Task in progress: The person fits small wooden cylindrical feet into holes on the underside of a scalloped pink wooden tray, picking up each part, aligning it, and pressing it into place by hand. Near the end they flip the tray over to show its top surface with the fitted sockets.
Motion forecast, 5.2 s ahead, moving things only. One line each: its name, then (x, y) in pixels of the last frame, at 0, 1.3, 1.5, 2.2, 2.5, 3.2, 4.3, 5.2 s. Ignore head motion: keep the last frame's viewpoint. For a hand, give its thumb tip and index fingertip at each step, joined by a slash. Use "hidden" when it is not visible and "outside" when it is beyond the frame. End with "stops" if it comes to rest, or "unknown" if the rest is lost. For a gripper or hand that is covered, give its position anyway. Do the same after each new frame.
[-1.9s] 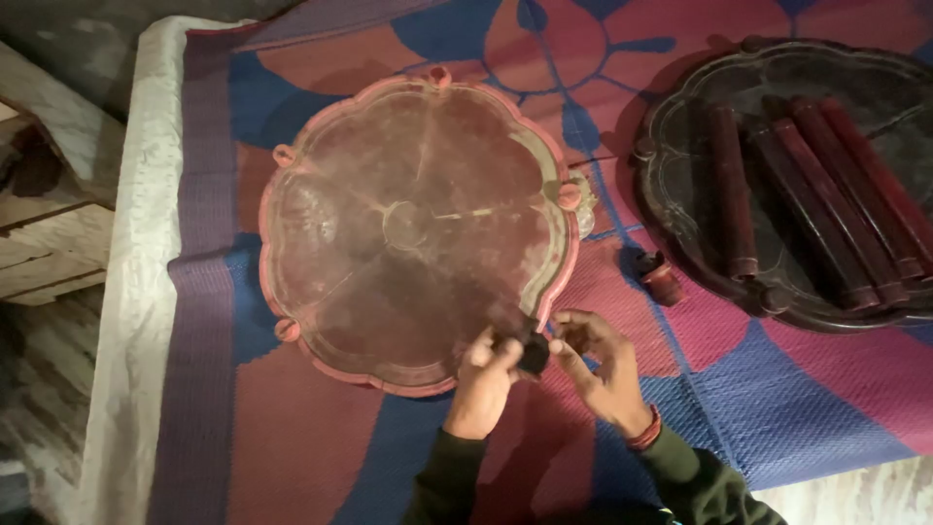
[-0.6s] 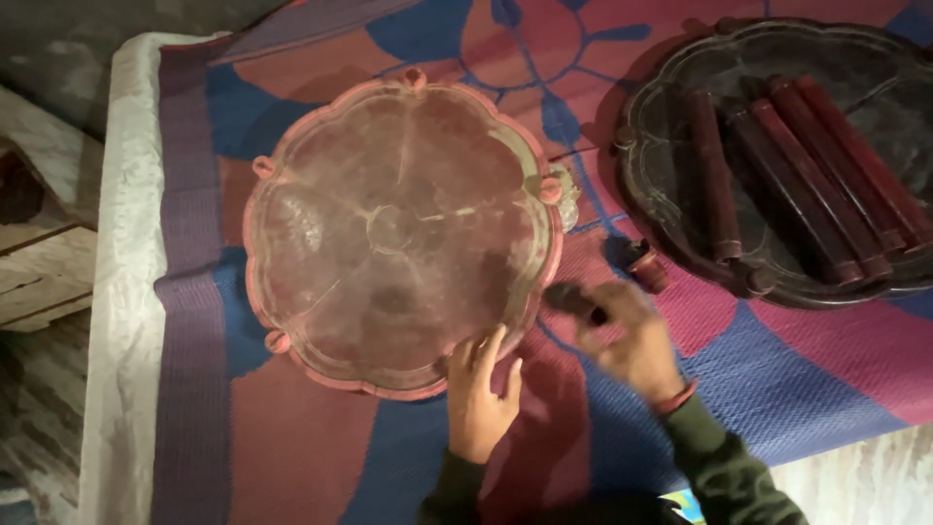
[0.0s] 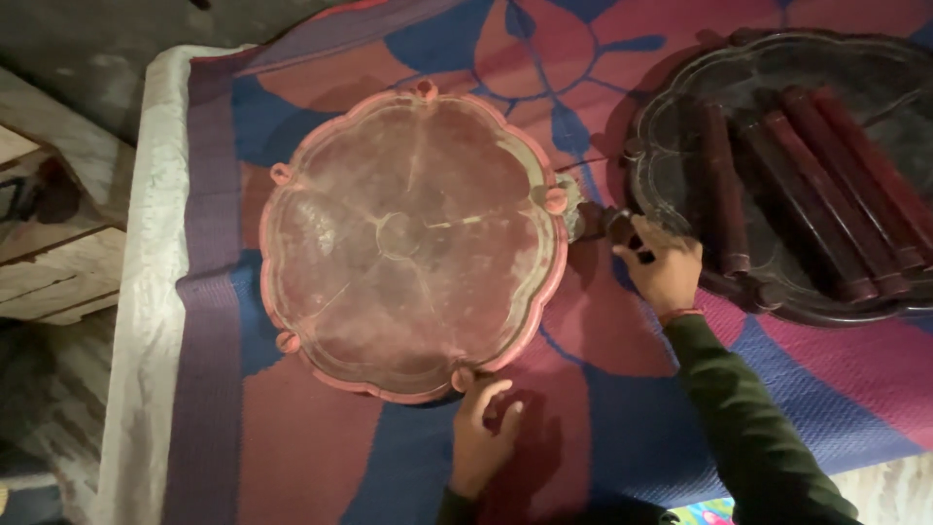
brown cylindrical foot with caster: (609, 225) (562, 251) stops
crumpled translucent plastic bag: (571, 206) (571, 206) (571, 206) (571, 206) (571, 206) (521, 340) (482, 349) (516, 379)
left hand: (518, 406)/(506, 383) (446, 405)/(441, 387) (425, 406)/(424, 408) (313, 350)/(332, 349) (323, 375)/(341, 363) (449, 356)/(484, 337) (430, 355)/(460, 346) (449, 363)/(473, 354)
right hand: (612, 242)/(632, 210) (523, 250)/(512, 236) (521, 269)/(513, 254) (482, 327)/(470, 313) (449, 366)/(434, 350) (525, 346)/(543, 293) (465, 360)/(453, 306) (526, 396)/(523, 367)

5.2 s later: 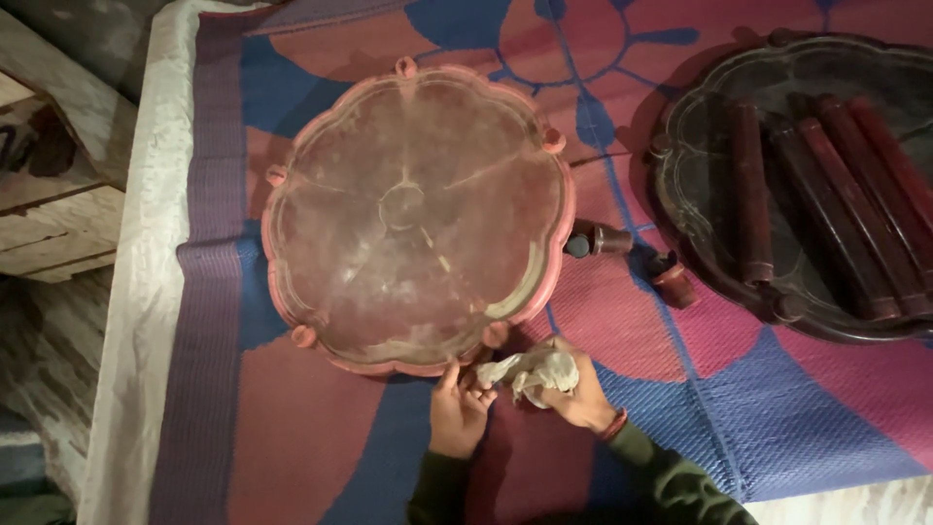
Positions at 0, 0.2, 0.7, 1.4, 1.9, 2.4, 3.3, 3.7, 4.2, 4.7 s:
brown cylindrical foot with caster: hidden hidden hidden hidden hidden hidden (517, 354) (504, 352) (477, 342) (510, 362)
crumpled translucent plastic bag: (532, 373) (533, 362) (500, 341) (493, 344) (489, 341) (500, 338) (547, 320) (547, 328) stops
left hand: (452, 350)/(477, 342) (460, 356)/(479, 358) (469, 357)/(505, 348) (496, 363)/(498, 335) (478, 353)/(493, 331) (491, 357)/(490, 325) (489, 356)/(498, 336) (473, 358)/(491, 348) (447, 349)/(462, 334) (480, 364)/(496, 345)
right hand: (529, 388)/(527, 359) (539, 374)/(537, 348) (505, 364)/(531, 309) (508, 368)/(523, 329) (501, 384)/(509, 348) (518, 379)/(520, 331) (597, 301)/(572, 311) (591, 305)/(573, 316) (577, 324)/(568, 318) (588, 313)/(572, 323)

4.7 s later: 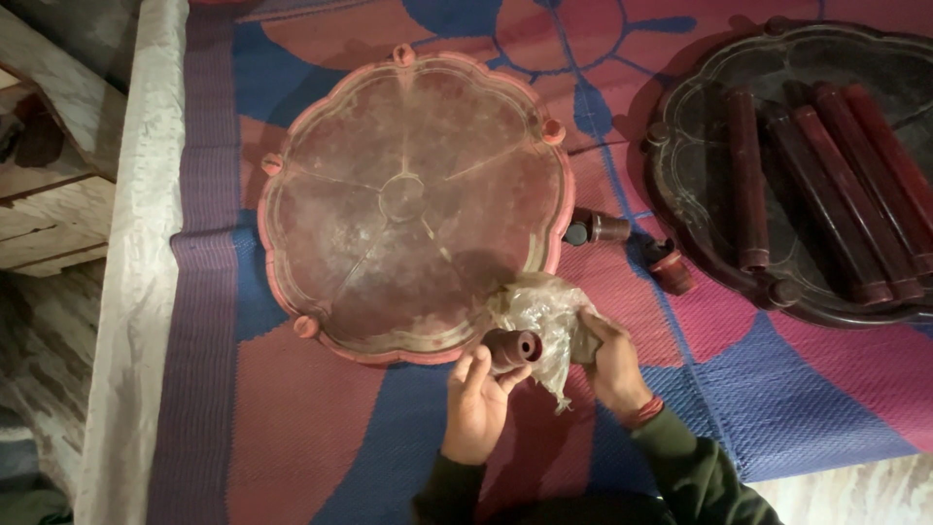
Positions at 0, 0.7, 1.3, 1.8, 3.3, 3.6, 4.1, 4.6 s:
crumpled translucent plastic bag: (545, 321) (572, 323) (708, 270) (679, 311) stops
left hand: (479, 352)/(494, 334) (469, 348)/(489, 332) (471, 349)/(490, 334) (477, 348)/(493, 328) (506, 367)/(479, 319) (502, 365)/(481, 319) (498, 365)/(482, 320) (506, 367)/(484, 325)
right hand: (586, 302)/(570, 312) (619, 295)/(600, 295) (680, 319)/(683, 295) (616, 349)/(627, 314) (551, 359)/(542, 322) (554, 353)/(542, 325) (554, 359)/(541, 327) (560, 358)/(547, 325)

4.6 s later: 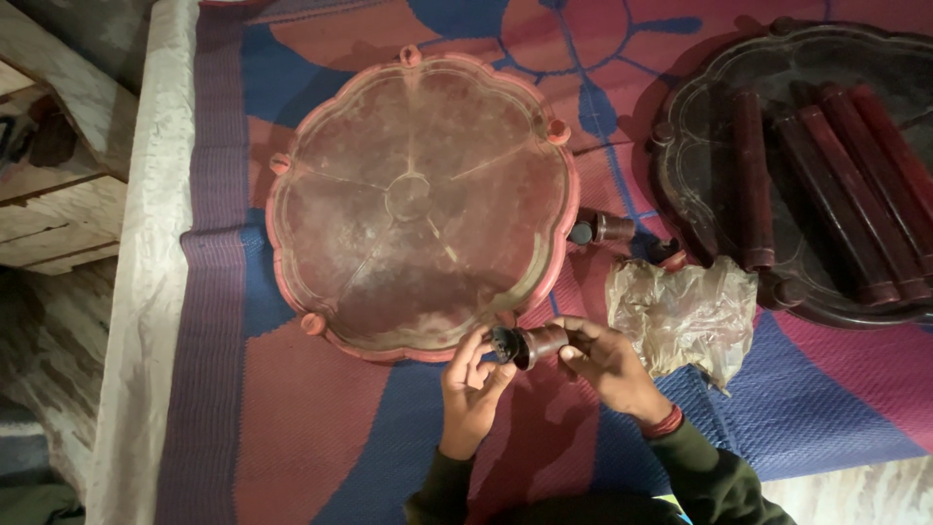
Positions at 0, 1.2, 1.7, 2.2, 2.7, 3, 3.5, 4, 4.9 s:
brown cylindrical foot with caster: (531, 344) (522, 344) (508, 332) (514, 341) (513, 333) (510, 340) (511, 349) (496, 343) (503, 337)
left hand: (510, 366)/(489, 324) (484, 342)/(509, 361) (498, 343)/(527, 359) (500, 339)/(503, 325) (480, 336)/(501, 326) (477, 335)/(499, 325) (477, 342)/(496, 315) (463, 339)/(487, 314) (490, 346)/(488, 319)
right hand: (565, 357)/(552, 324) (534, 365)/(540, 320) (510, 361)/(511, 313) (514, 364)/(510, 310) (516, 361)/(521, 302) (519, 367)/(518, 309) (522, 376)/(527, 318) (508, 379)/(533, 322) (526, 353)/(540, 334)

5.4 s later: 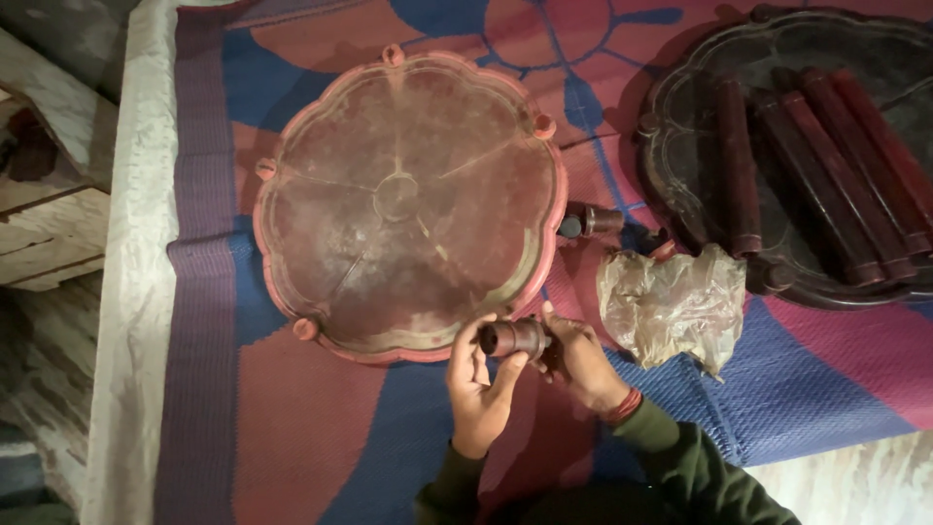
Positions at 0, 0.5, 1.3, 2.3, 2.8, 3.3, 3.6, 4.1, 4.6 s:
left hand: (522, 354)/(490, 313) (531, 359)/(517, 328) (540, 350)/(508, 308) (507, 353)/(485, 309) (492, 341)/(489, 317) (478, 335)/(488, 343) (472, 334)/(487, 331) (508, 353)/(496, 328) (497, 331)/(500, 322)
right hand: (552, 304)/(532, 334) (536, 364)/(512, 315) (516, 365)/(510, 307) (544, 321)/(534, 302) (538, 344)/(533, 309) (536, 362)/(523, 343) (529, 365)/(534, 328) (556, 328)/(550, 339) (550, 357)/(547, 320)

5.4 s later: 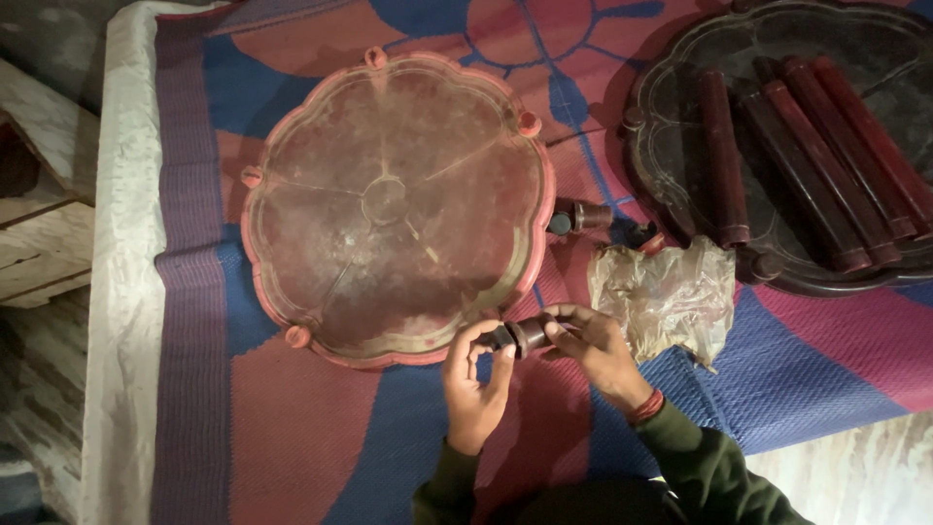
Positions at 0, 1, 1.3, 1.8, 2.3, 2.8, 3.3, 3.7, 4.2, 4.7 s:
scalloped pink tray: (398, 210) (398, 210) (398, 210) (398, 210) (398, 210) (397, 210) (402, 212) (403, 201) (396, 197) (381, 220)
brown cylindrical foot with caster: (519, 337) (529, 324) (597, 270) (604, 258) stops
left hand: (510, 347)/(498, 323) (491, 349)/(485, 323) (473, 356)/(474, 346) (444, 363)/(465, 363) (457, 381)/(463, 366) (443, 367)/(452, 350) (457, 384)/(432, 362) (413, 369)/(411, 358) (383, 334)/(371, 318) (286, 319)/(302, 304)
right hand: (550, 326)/(543, 315) (557, 324)/(555, 302) (607, 297)/(619, 264) (606, 282)/(618, 254) (574, 247)/(584, 226) (526, 208)/(529, 203) (520, 223)/(519, 223) (516, 214)/(516, 210) (489, 235)/(496, 225) (440, 328)/(432, 329)

